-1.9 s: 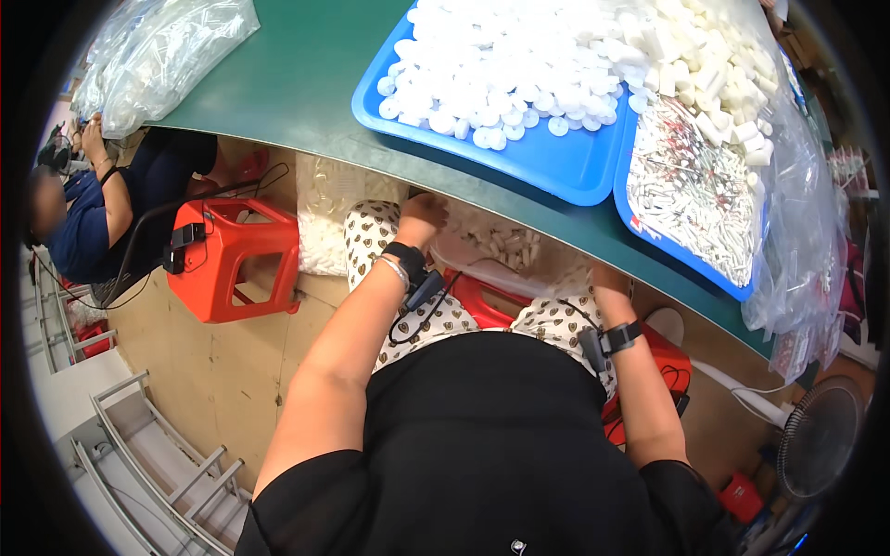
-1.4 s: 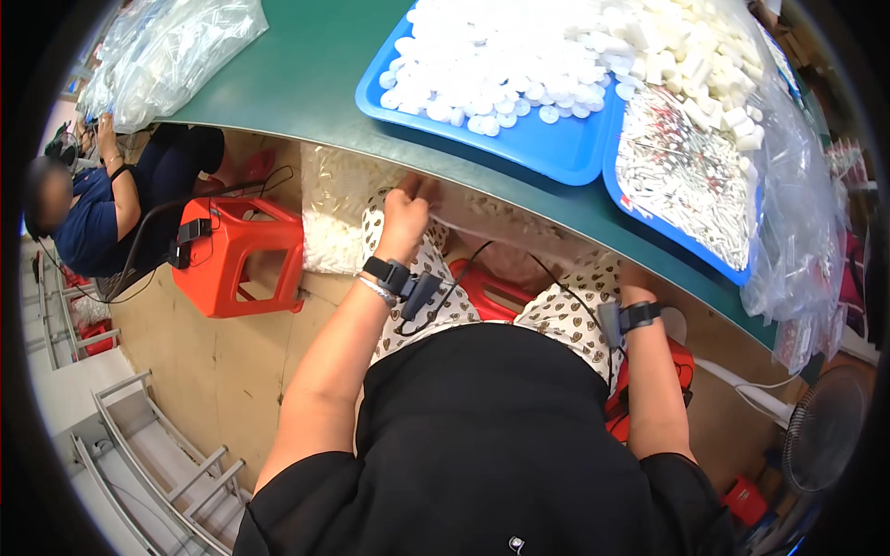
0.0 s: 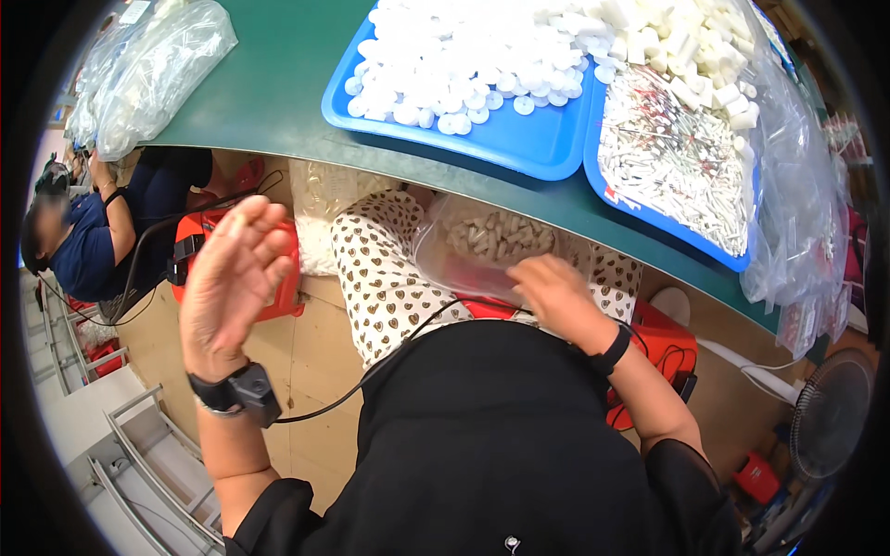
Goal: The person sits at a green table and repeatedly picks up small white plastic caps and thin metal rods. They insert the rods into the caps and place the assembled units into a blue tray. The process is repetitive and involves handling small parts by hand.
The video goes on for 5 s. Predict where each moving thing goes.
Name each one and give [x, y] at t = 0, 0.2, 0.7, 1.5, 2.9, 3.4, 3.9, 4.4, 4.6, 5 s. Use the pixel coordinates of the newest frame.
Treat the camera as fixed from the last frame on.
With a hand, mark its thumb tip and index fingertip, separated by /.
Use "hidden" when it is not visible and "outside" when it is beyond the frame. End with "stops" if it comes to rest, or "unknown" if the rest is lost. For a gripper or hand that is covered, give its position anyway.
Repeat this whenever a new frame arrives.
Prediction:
black cable: [442, 309] [425, 314] [418, 311] [605, 264] hidden hidden [746, 467] [432, 332] [524, 312] [524, 312]
left hand: [229, 227]/[259, 199] [141, 217]/[162, 182] [175, 251]/[180, 241] [196, 197]/[207, 177] [127, 91]/[139, 68] [114, 80]/[134, 44] [121, 118]/[139, 92] [138, 219]/[147, 204] [194, 228]/[209, 217] [458, 127]/[454, 109]
right hand: [524, 294]/[522, 281] [501, 326]/[501, 318] [580, 351]/[583, 342] [753, 384]/[734, 372] unknown

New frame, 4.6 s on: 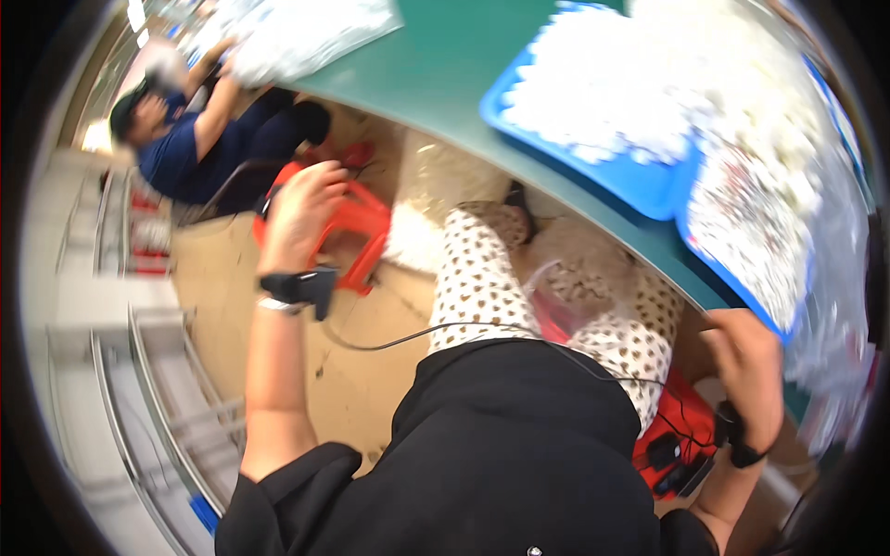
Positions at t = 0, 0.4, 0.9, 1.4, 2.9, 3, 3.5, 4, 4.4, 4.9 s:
round white plastic cap: hidden hidden hidden [617, 141] [615, 265] [615, 266] [611, 261] [612, 265] [622, 278] [618, 272]
left hand: [317, 167]/[333, 164] [591, 153]/[592, 137] [602, 169]/[605, 156] [608, 150]/[620, 132] [609, 248]/[627, 255] [610, 248]/[626, 254] [602, 243]/[622, 251] [603, 251]/[619, 257] [613, 263]/[630, 272] [610, 258]/[626, 269]
right hand: [720, 334]/[719, 320] [797, 226]/[797, 214] [788, 223]/[790, 214] [719, 206]/[727, 203] [653, 289]/[660, 288] [651, 290]/[658, 291] [649, 294]/[657, 300] [651, 293]/[658, 288] [635, 290]/[640, 289] [633, 294]/[639, 283]

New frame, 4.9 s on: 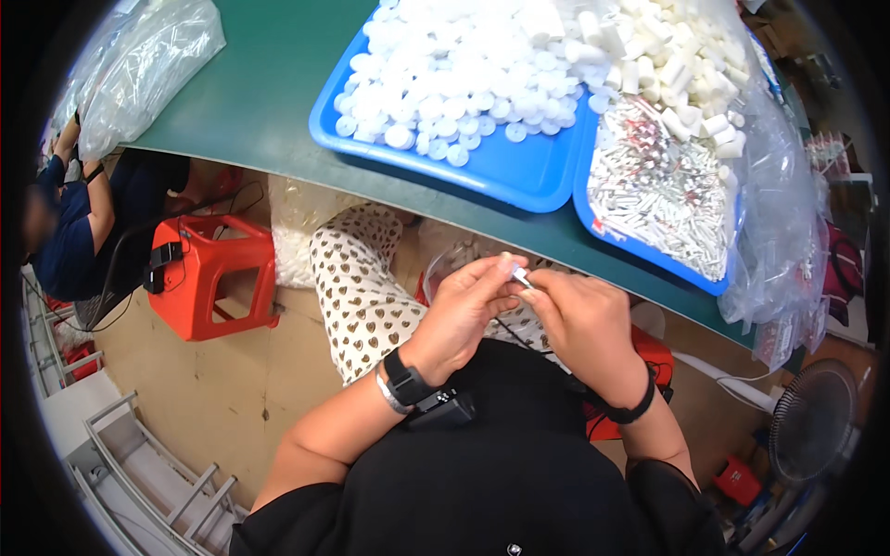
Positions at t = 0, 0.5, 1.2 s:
round white plastic cap: [513, 268] [411, 232] [485, 253]
thin white rod with red wire: [524, 279] [433, 261] [518, 274]
left hand: [500, 258]/[522, 261] [383, 212]/[428, 216] [472, 245]/[498, 240]
right hand: [534, 294]/[538, 281] [634, 213]/[639, 212] [571, 298]/[573, 294]

